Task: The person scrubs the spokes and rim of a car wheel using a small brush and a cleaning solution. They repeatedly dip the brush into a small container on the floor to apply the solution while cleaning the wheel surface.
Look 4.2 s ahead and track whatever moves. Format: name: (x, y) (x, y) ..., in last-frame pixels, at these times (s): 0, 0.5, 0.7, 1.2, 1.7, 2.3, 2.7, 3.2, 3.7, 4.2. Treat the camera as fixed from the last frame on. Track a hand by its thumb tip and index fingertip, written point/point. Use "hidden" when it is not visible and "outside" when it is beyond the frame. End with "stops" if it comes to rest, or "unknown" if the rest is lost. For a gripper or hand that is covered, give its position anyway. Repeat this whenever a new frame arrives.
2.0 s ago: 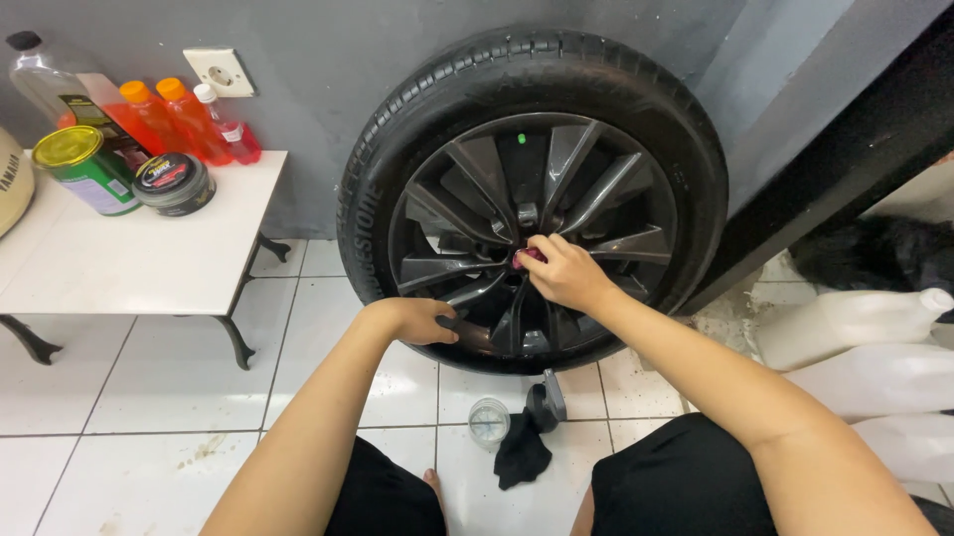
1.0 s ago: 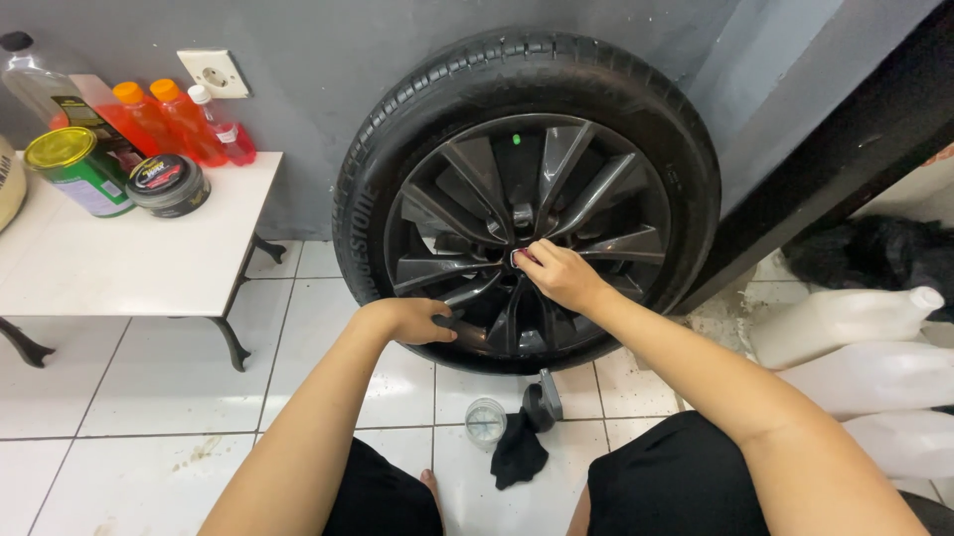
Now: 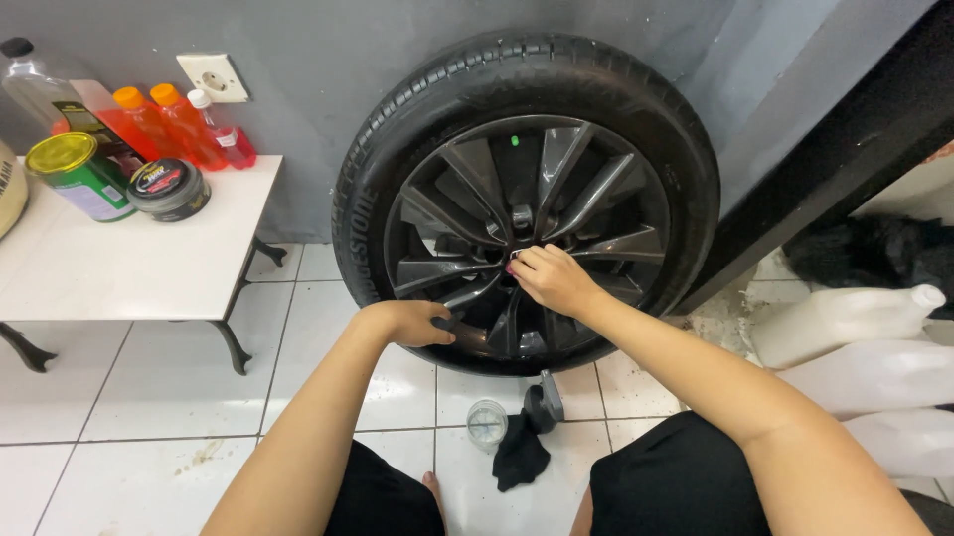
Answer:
small magenta scrubbing pad: (511, 268) (513, 265) (512, 268) (510, 272) (520, 272) (531, 268) (534, 259) stops
right hand: (512, 272)/(512, 267) (516, 268)/(517, 265) (515, 270)/(517, 268) (511, 274)/(515, 273) (525, 270)/(526, 269) (536, 265)/(538, 263) stops

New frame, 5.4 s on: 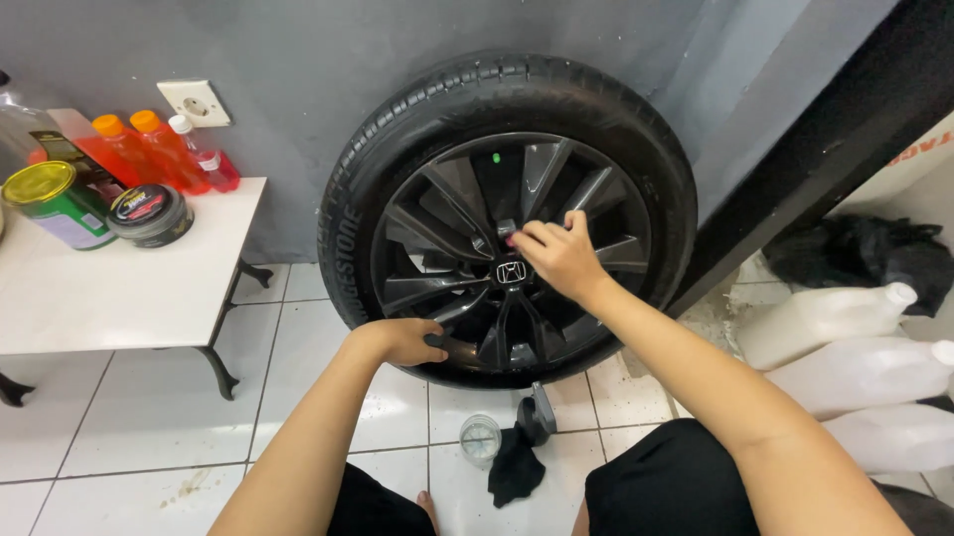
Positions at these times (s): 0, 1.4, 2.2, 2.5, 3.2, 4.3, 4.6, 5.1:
small magenta scrubbing pad: (511, 241) (526, 165) (523, 201) (528, 192) (516, 201) (491, 154) (479, 153) (431, 171)
right hand: (517, 241)/(516, 239) (531, 170)/(530, 163) (526, 205)/(526, 200) (532, 197)/(532, 190) (521, 201)/(520, 196) (487, 154)/(488, 144) (477, 156)/(477, 147) (437, 174)/(432, 168)

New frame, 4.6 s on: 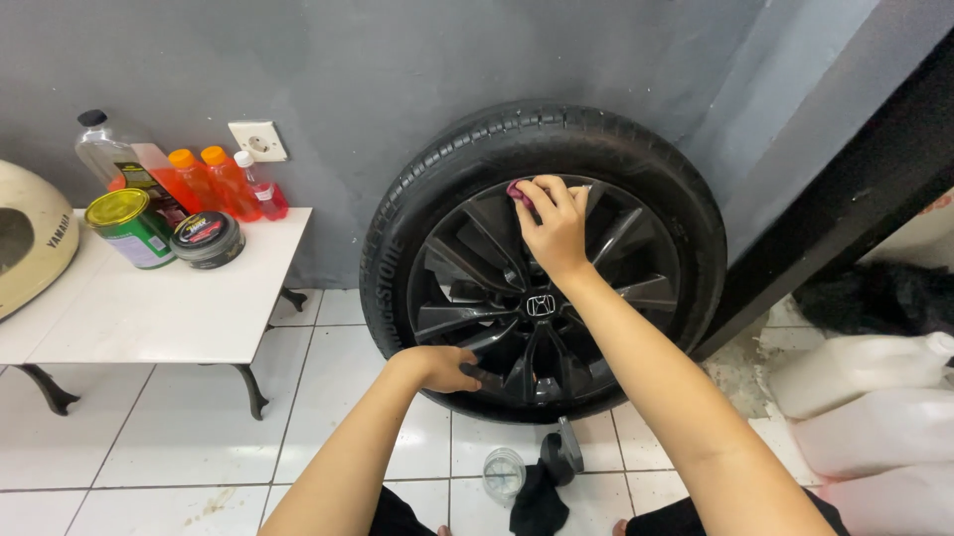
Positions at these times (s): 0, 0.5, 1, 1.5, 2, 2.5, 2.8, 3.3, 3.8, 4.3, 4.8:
small magenta scrubbing pad: (517, 192) (471, 207) (571, 207) (564, 233) (595, 245) (625, 226) (606, 236) (563, 279) (579, 254) (562, 280) (583, 250)
right hand: (515, 195)/(516, 186) (476, 210)/(472, 205) (576, 208)/(572, 203) (571, 238)/(568, 229) (599, 253)/(596, 244) (625, 231)/(625, 221) (610, 244)/(610, 236) (569, 284)/(571, 284) (584, 262)/(586, 257) (565, 286)/(569, 284) (586, 258)/(590, 255)

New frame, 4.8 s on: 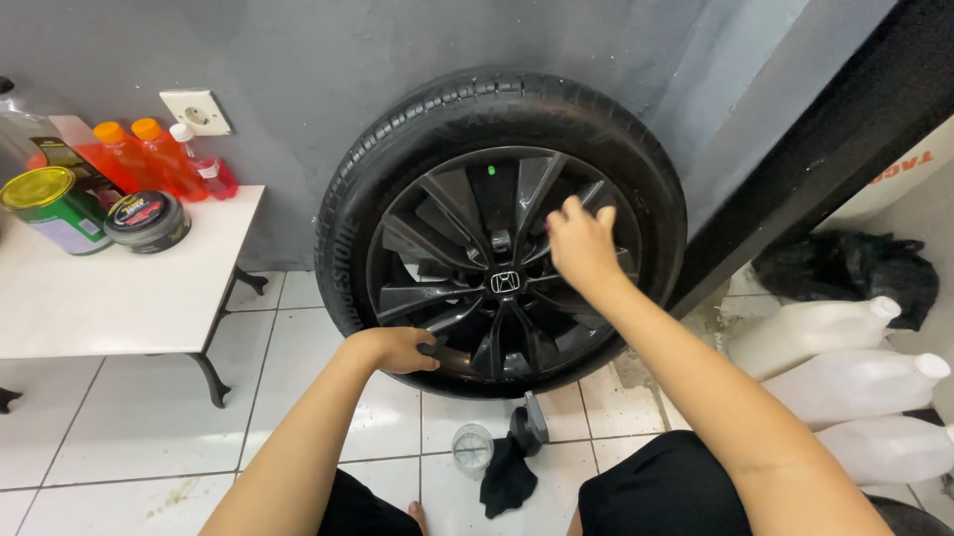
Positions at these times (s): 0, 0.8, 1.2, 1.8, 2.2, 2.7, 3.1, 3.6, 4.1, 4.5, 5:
small magenta scrubbing pad: (549, 225) (553, 237) (603, 204) (584, 218) (569, 243) (576, 264) (593, 261) (591, 277) (615, 259) (620, 248) (609, 239)
right hand: (551, 233)/(555, 230) (557, 242)/(553, 236) (604, 210)/(607, 200) (588, 224)/(587, 218) (573, 249)/(573, 245) (573, 268)/(575, 263) (591, 266)/(593, 260) (597, 283)/(597, 281) (617, 265)/(619, 263) (627, 252)/(626, 249) (617, 241)/(614, 237)

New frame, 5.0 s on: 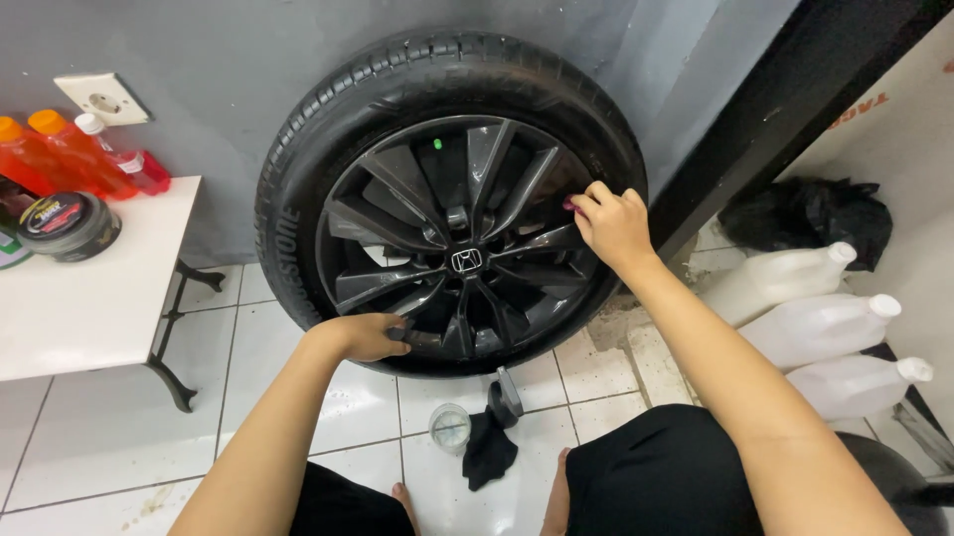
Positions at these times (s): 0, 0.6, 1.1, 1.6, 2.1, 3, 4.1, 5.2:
small magenta scrubbing pad: (571, 205) (579, 263) (571, 263) (566, 267) (516, 271) (485, 289) (469, 300) (412, 311)
small black-handled brush: (408, 337) (409, 337) (407, 335) (408, 334) (411, 335) (412, 334) (406, 336) (382, 338)
left hand: (402, 346)/(397, 326) (401, 347)/(398, 328) (401, 345)/(396, 327) (402, 344)/(398, 324) (404, 344)/(397, 327) (406, 341)/(401, 321) (400, 345)/(395, 323) (376, 353)/(374, 327)
right hand: (579, 207)/(575, 203) (583, 265)/(587, 268) (575, 271)/(580, 270) (563, 270)/(567, 267) (518, 276)/(518, 271) (493, 290)/(492, 288) (476, 301)/(476, 301) (414, 305)/(421, 308)

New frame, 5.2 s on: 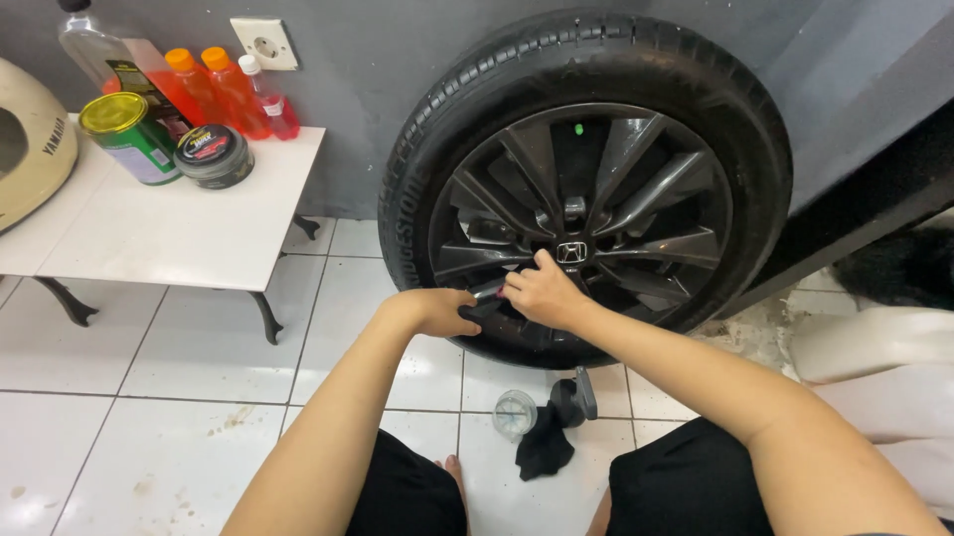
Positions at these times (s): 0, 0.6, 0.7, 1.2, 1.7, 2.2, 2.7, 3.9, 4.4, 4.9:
small magenta scrubbing pad: (502, 293) (448, 265) (440, 276) (438, 277) (506, 261) (444, 273) (494, 265) (507, 236) (509, 170) (540, 166)
small black-handled brush: (477, 314) hidden hidden hidden (424, 297) (435, 303) (438, 301) (442, 288) (438, 292) (437, 294)
left hand: (472, 328)/(468, 302) (434, 335)/(417, 312) (436, 335)/(419, 309) (427, 332)/(410, 303) (433, 324)/(421, 289) (441, 327)/(431, 293) (443, 324)/(433, 290) (445, 305)/(437, 275) (441, 309)/(430, 280) (443, 312)/(434, 284)
right hand: (505, 288)/(511, 292) (453, 259)/(456, 262) (443, 273)/(446, 275) (441, 275)/(446, 275) (515, 261)/(520, 261) (454, 270)/(452, 271) (500, 266)/(501, 267) (515, 229)/(517, 233) (517, 171)/(517, 168) (549, 169)/(544, 166)

